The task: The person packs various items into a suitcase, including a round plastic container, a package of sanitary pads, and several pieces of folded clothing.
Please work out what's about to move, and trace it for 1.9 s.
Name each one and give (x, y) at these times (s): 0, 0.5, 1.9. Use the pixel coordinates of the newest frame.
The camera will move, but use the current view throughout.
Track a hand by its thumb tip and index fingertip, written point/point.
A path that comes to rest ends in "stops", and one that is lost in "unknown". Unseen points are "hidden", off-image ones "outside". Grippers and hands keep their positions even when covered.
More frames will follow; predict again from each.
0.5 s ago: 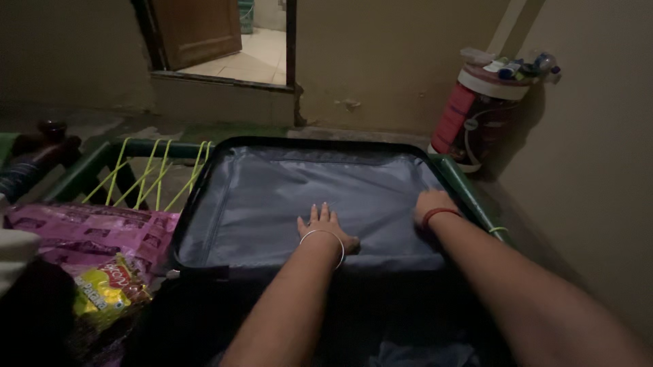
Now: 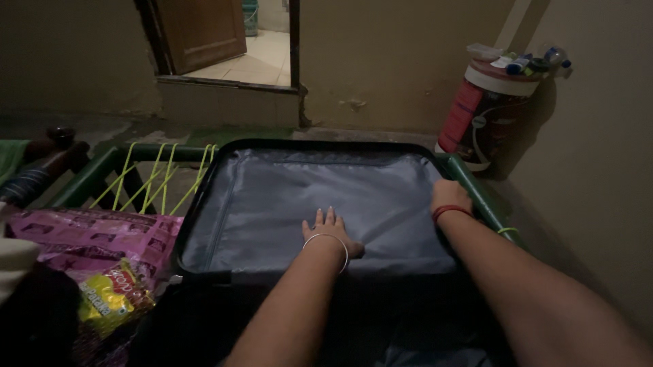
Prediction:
right hand: (447, 189)/(445, 196) (436, 194)/(436, 191) (417, 165)/(415, 163)

